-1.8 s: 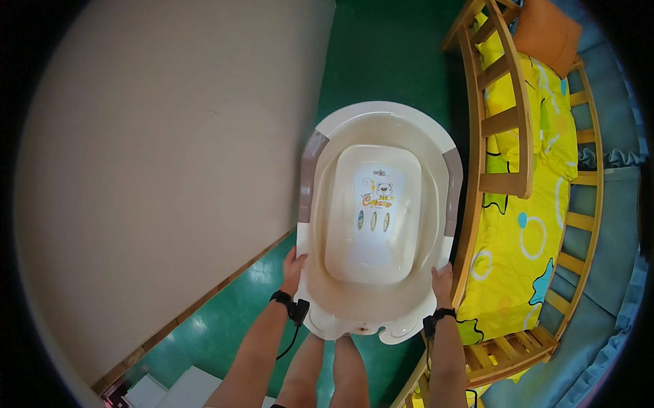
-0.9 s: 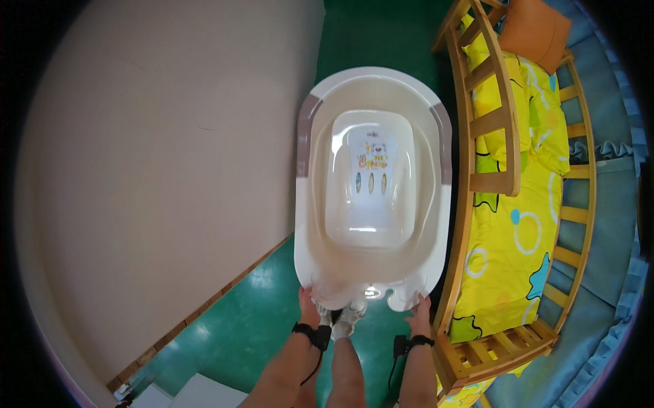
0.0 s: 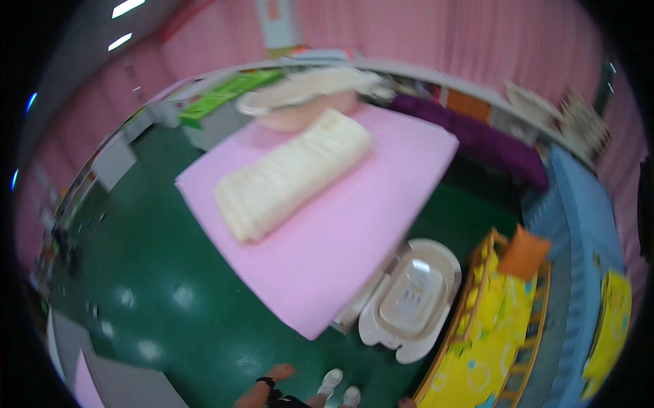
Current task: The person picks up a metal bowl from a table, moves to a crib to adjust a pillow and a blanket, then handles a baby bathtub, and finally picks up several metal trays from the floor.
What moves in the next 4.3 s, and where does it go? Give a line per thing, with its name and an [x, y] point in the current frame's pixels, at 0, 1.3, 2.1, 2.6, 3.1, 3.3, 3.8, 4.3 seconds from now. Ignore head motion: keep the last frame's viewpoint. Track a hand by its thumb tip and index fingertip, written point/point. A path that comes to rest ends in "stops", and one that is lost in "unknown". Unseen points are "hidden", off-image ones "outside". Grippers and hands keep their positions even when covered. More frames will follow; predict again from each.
left hand: [287, 369]/[284, 368] [184, 394]/[189, 398] [158, 361]/[162, 367] [107, 306]/[110, 311] [117, 328]/[121, 333] [109, 320]/[112, 325] [83, 281]/[84, 285] [89, 297]/[90, 300]
right hand: [400, 407]/outside [238, 284]/[246, 288] [170, 257]/[175, 255] [161, 242]/[166, 242] [106, 256]/[107, 256] [124, 248]/[128, 249] [123, 240]/[127, 240] [96, 231]/[98, 232]

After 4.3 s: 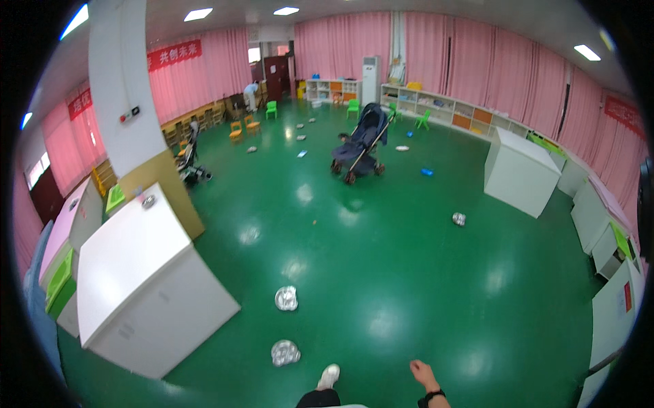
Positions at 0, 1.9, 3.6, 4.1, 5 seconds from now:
bear-shaped metal tray: [459, 219] [459, 219] [459, 219] [451, 229] [487, 207]
left hand: outside [417, 207]/[411, 210] [443, 255]/[441, 259] [441, 267]/[437, 267] [447, 234]/[447, 239]
right hand: [411, 376]/[412, 374] [465, 177]/[463, 173] [467, 233]/[468, 234] [457, 238]/[458, 241] [495, 216]/[495, 217]

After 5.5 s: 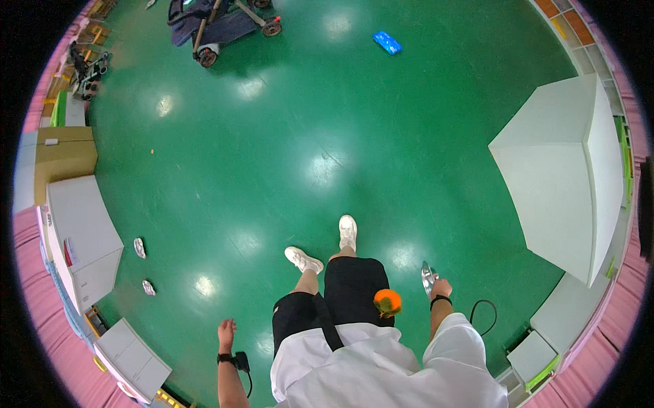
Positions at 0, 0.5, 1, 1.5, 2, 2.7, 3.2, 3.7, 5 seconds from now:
bear-shaped metal tray: [428, 278] [377, 264] [229, 231] [146, 204] [116, 220] [103, 230] [116, 244] [134, 243] [137, 244]
bear-shaped metal tray: [148, 288] [148, 288] [148, 288] [148, 288] [148, 288] [148, 288] [148, 288] [148, 288] [142, 267]
left hand: [232, 320]/[234, 321] [235, 333]/[238, 332] [213, 307]/[217, 305] [217, 332]/[224, 331] [174, 317]/[179, 317] [147, 322]/[152, 323] [142, 317]/[145, 318] [160, 293]/[163, 293] [147, 274]/[147, 274]
right hand: [438, 284]/[437, 284] [392, 257]/[397, 248] [292, 196]/[299, 185] [152, 190]/[150, 185] [117, 208]/[117, 203] [110, 220]/[110, 215] [124, 238]/[125, 232] [147, 241]/[147, 238] [159, 243]/[162, 240]

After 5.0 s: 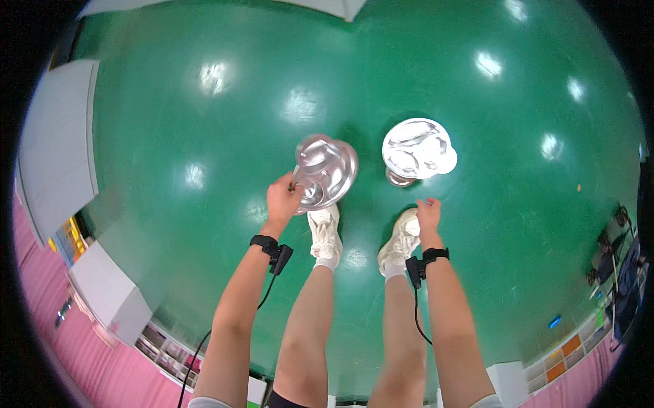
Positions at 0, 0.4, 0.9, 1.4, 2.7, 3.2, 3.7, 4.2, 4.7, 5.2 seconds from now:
bear-shaped metal tray: [324, 172] [394, 192] [409, 160] [403, 153] hidden hidden hidden hidden hidden hidden
left hand: [298, 185]/[296, 180] [393, 182]/[393, 181] [391, 144]/[394, 126] [385, 136]/[381, 121] unknown
right hand: [415, 197]/[422, 198] [418, 202]/[424, 190] [405, 186]/[407, 190] [396, 172]/[399, 176] [579, 302]/[571, 301] [610, 261]/[602, 264] unknown

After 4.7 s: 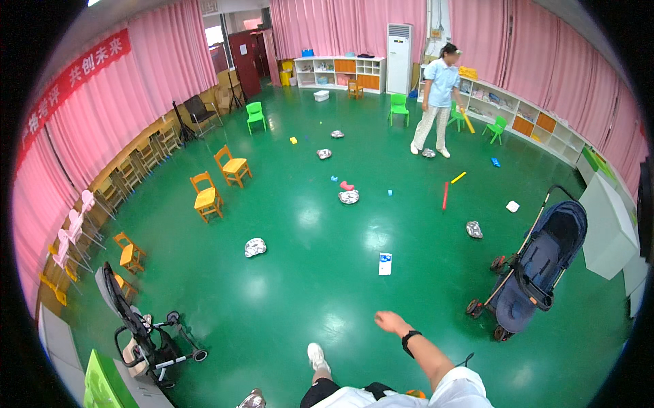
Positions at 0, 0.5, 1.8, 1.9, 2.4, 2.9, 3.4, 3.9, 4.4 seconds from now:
bear-shaped metal tray: [252, 400] [230, 347] [247, 292] [247, 291] [253, 280] [250, 248] hidden hidden hidden
bear-shaped metal tray: [255, 247] [255, 247] [255, 247] [255, 247] [260, 251] [248, 233] [258, 189] [283, 176] [300, 169]
left hand: [259, 404]/[256, 395] [228, 354]/[231, 352] [242, 297]/[244, 299] [244, 295]/[246, 297] [252, 284]/[254, 286] [249, 251]/[251, 255] [253, 203]/[255, 203] [270, 184]/[271, 183] [286, 176]/[282, 173]
right hand: [377, 317]/[377, 314] [414, 330]/[418, 332] [268, 237]/[270, 237] [267, 240]/[268, 240] [266, 245]/[264, 242] [258, 234]/[264, 232] [257, 192]/[265, 192] [292, 171]/[297, 175] [310, 167]/[317, 166]

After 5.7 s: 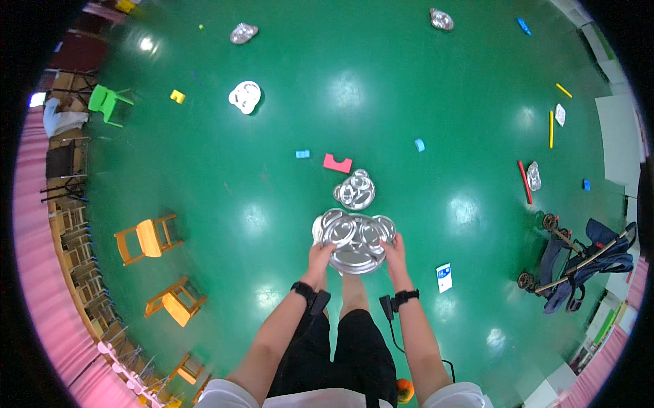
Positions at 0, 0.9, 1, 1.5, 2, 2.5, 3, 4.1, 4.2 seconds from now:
bear-shaped metal tray: [355, 242] [357, 196] [359, 196] [360, 203] [300, 224] [242, 165] [216, 90] [191, 25] [194, 24]
bear-shaped metal tray: [356, 191] [356, 191] [358, 198] [359, 205] hidden hidden hidden hidden hidden
left hand: [335, 242]/[333, 243] [350, 209]/[348, 211] [352, 209]/[349, 211] [350, 215]/[346, 217] [281, 237]/[281, 241] [222, 170]/[220, 175] [200, 85]/[199, 90] [184, 22]/[183, 25] [188, 20]/[190, 21]
right hand: [382, 239]/[388, 230] [375, 185]/[375, 179] [377, 186]/[377, 180] [377, 197]/[380, 194] [325, 216]/[330, 212] [286, 166]/[295, 162] [248, 106]/[265, 113] [200, 34]/[204, 39] [203, 30]/[209, 33]

